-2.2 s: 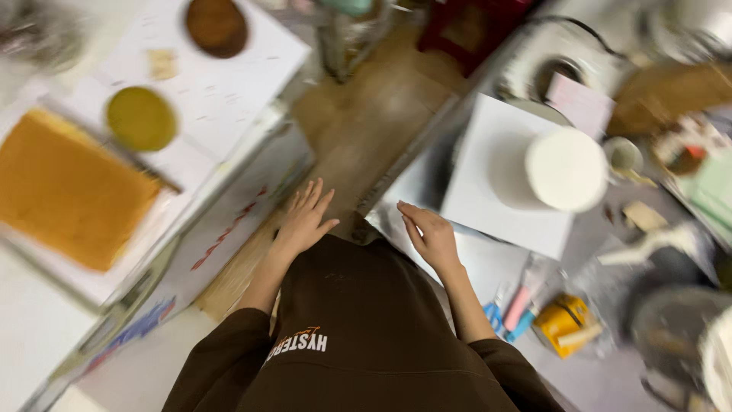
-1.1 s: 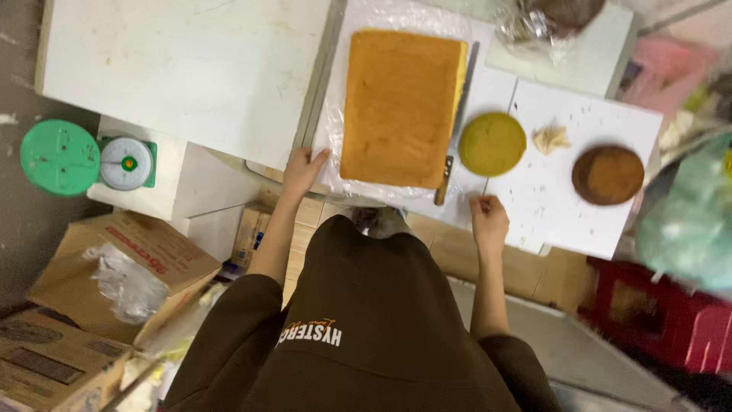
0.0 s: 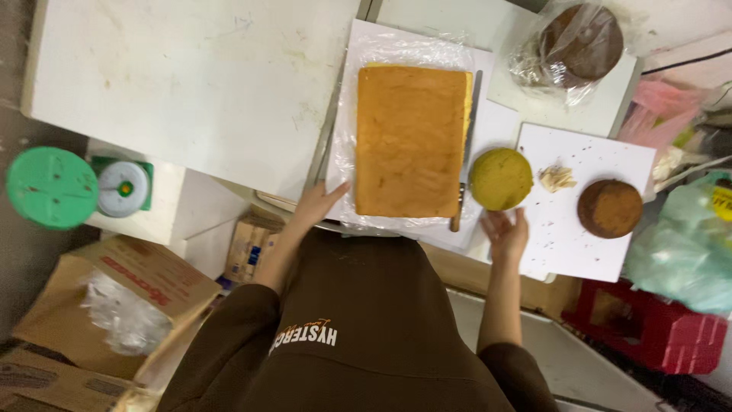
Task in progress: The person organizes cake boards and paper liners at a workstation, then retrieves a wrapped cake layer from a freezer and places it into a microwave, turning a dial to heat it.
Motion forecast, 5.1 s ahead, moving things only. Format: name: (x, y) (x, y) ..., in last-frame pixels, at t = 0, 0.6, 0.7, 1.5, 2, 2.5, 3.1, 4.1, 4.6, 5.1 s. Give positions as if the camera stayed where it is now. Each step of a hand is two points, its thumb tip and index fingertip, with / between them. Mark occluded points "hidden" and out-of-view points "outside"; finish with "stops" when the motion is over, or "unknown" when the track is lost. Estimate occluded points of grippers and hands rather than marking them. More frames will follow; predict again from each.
white board with rectangular sponge cake: (412, 142) (432, 131) (433, 141) (498, 141) (498, 141) (498, 141) (498, 141) (346, 117) (124, 36) (73, 27)
round green cake layer: (501, 179) (546, 192) (550, 218) (542, 193) (527, 171) (526, 219) (189, 51) stops
white square board with brown cake layer: (581, 203) (581, 203) (581, 203) (581, 203) (581, 203) (587, 195) (581, 197) (500, 185) (404, 131) (293, 70)
left hand: (349, 182)/(323, 184) (350, 185)/(347, 183) (347, 189)/(343, 193) (357, 181)/(342, 189) (596, 230)/(582, 203) (582, 183)/(539, 158) (522, 210)/(525, 178) (381, 222)/(418, 194) (224, 161)/(259, 122) (198, 150)/(200, 129)
right hand: (524, 210)/(510, 204) (569, 214)/(567, 209) (563, 222)/(562, 216) (577, 218)/(569, 204) (558, 212)/(557, 202) (559, 244)/(558, 241) (642, 271)/(646, 272) (534, 256)/(532, 252) (431, 216)/(410, 216) (347, 152)/(334, 157)

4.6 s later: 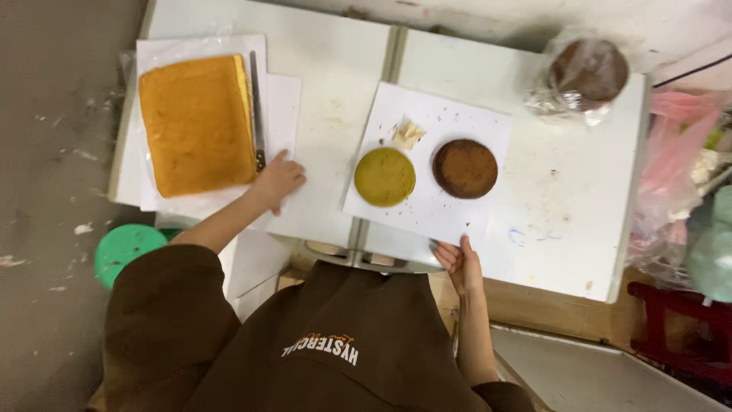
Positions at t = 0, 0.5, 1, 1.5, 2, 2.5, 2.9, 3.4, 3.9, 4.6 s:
white board with rectangular sponge cake: (198, 125) (146, 125) (189, 136) stops
white square board with brown cake layer: (428, 164) (326, 129) (310, 124) (314, 108) stops
dark brown cake stack in clear plastic: (587, 74) (587, 74) (587, 74) (587, 74) (587, 74) (587, 74) (587, 74) (549, 112) (345, 219) (290, 198)
left hand: (276, 212)/(302, 175) (253, 207)/(255, 189) (249, 203)/(250, 192) (359, 193)/(380, 176) (374, 162)/(385, 139) (443, 200)/(447, 158) (523, 108)/(506, 88) (535, 110)/(524, 103) (322, 220)/(309, 208) (261, 246)/(273, 241)
right hand: (468, 236)/(447, 240) (381, 189)/(369, 196) (350, 192)/(336, 192) (375, 241)/(368, 244) (407, 265)/(405, 254) (579, 165)/(570, 159) (646, 62)/(632, 66) (591, 103)/(572, 105) (381, 221)/(376, 208) (362, 275)/(368, 257)

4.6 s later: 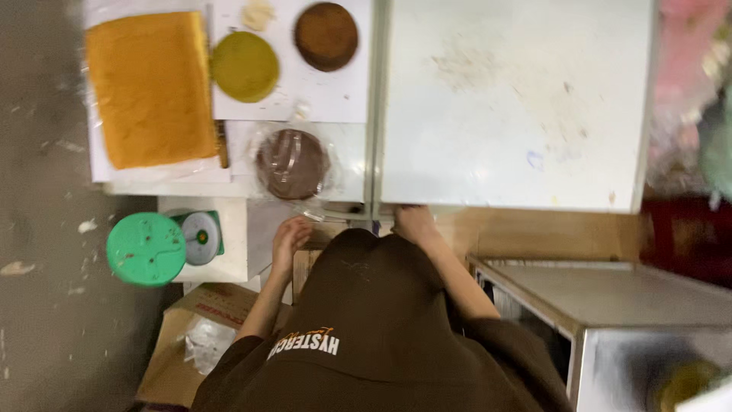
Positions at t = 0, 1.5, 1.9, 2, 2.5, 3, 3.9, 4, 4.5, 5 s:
white chest freezer lid: (512, 97) hidden hidden hidden outside outside stops
blue plastic bag with white contents: hidden (454, 83) (446, 87) (450, 88) (439, 98) (611, 119) (630, 150) (621, 153) stops
right hand: (393, 231)/(396, 212) (561, 119)/(554, 110) (475, 141)/(488, 129) (478, 140)/(482, 136) (469, 130)/(462, 124) (616, 202)/(611, 201) (625, 216)/(633, 206) (621, 217)/(628, 209) (615, 217)/(622, 205) (617, 215)/(621, 208)

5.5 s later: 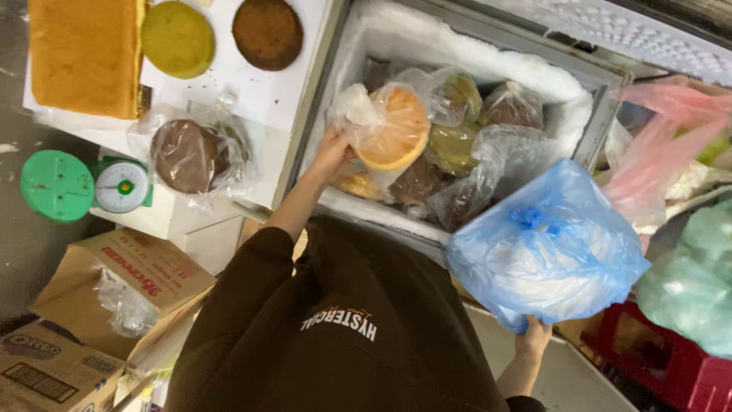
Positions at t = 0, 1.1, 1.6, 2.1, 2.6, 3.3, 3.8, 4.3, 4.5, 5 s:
blue plastic bag with white contents: (547, 248) (545, 249) (541, 252) (571, 262) (571, 262) (571, 262) (571, 262) (571, 262) (571, 247) (560, 240)
golden cake layer in clear plastic: (389, 126) (436, 131) (377, 137) (439, 213) (405, 247) outside hidden hidden hidden (529, 395)
left hand: (359, 130)/(361, 121) (399, 165)/(389, 143) (345, 152)/(351, 143) (393, 206)/(401, 187) (377, 224)/(389, 205) (398, 303)/(410, 278) (478, 321)/(485, 289) (491, 203)/(490, 187) (498, 215)/(485, 214) (490, 213)/(498, 203)
right hand: (527, 304)/(543, 290) (527, 299)/(542, 289) (572, 316)/(560, 302) (569, 340)/(557, 323) (436, 303)/(434, 294) outside unknown

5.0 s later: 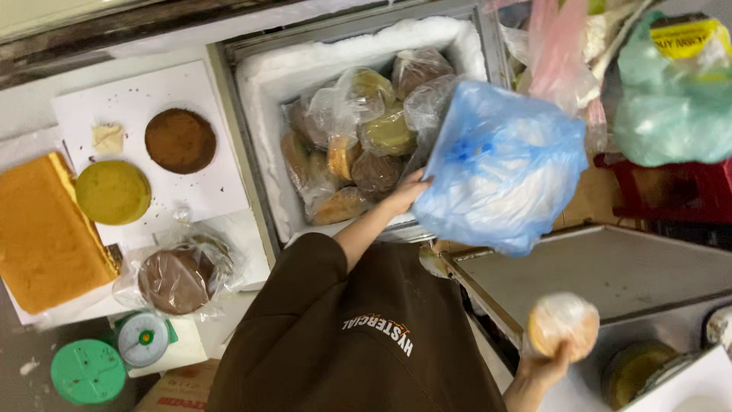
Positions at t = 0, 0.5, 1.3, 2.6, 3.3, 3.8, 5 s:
blue plastic bag with white contents: (501, 168) (415, 185) (486, 220) (498, 247) (499, 247) (494, 247) (490, 242)
golden cake layer in clear plastic: (563, 326) (593, 369) stops
green cake layer in clear plastic: (388, 132) (388, 132) (388, 132) (399, 122) (356, 138) (310, 144) (310, 144)
brown cake layer in clear plastic: (424, 167) (424, 167) (424, 167) (424, 167) (424, 167) (424, 167) (345, 142)
left hand: (438, 178)/(442, 165) (342, 205)/(347, 181) (419, 211)/(424, 188) (402, 161)/(410, 118) (346, 136)/(324, 114) (416, 165)/(405, 149) (326, 135)/(304, 129)
right hand: (570, 345)/(574, 321) (586, 357)/(603, 369) (506, 264)/(504, 253) (508, 289)/(513, 285) (506, 289)/(505, 287) (499, 289)/(504, 283) (495, 285)/(497, 279)

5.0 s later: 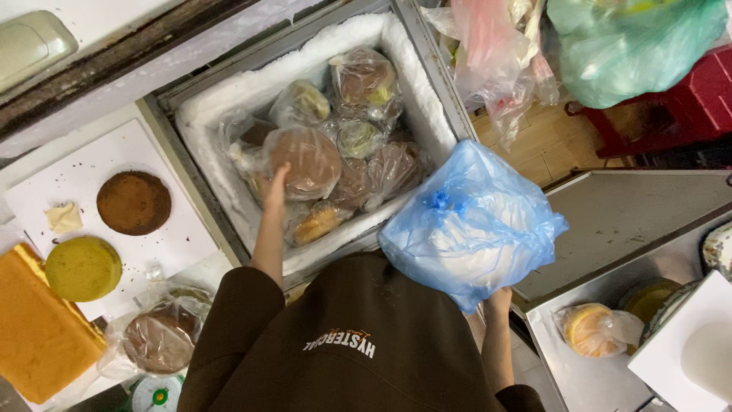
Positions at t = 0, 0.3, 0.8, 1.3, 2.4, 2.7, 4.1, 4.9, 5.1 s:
blue plastic bag with white contents: (472, 227) (472, 231) (470, 240) (481, 234) (472, 251) (472, 249) (353, 184) (346, 174) (331, 206)
brown cake layer in clear plastic: (303, 161) (298, 179) stops
second brown cake layer in clear plastic: (395, 169) (395, 169) (405, 173) (316, 220) (321, 196) (321, 196) hidden hidden hidden
left hand: (283, 159)/(261, 156) (376, 151)/(382, 136) (411, 171)/(404, 138) (320, 214)/(338, 203) (400, 176)/(391, 162) (380, 188)/(384, 182) (296, 188)/(302, 185) (308, 196)/(307, 190) (225, 184)/(183, 148)
right hand: (488, 267)/(489, 259) (488, 268)/(494, 262) (487, 279)/(500, 271) (490, 281)/(494, 272) (487, 293)/(494, 285) (488, 294)/(494, 285) (412, 187)/(416, 184) (420, 254)/(420, 244) (431, 284)/(430, 277)

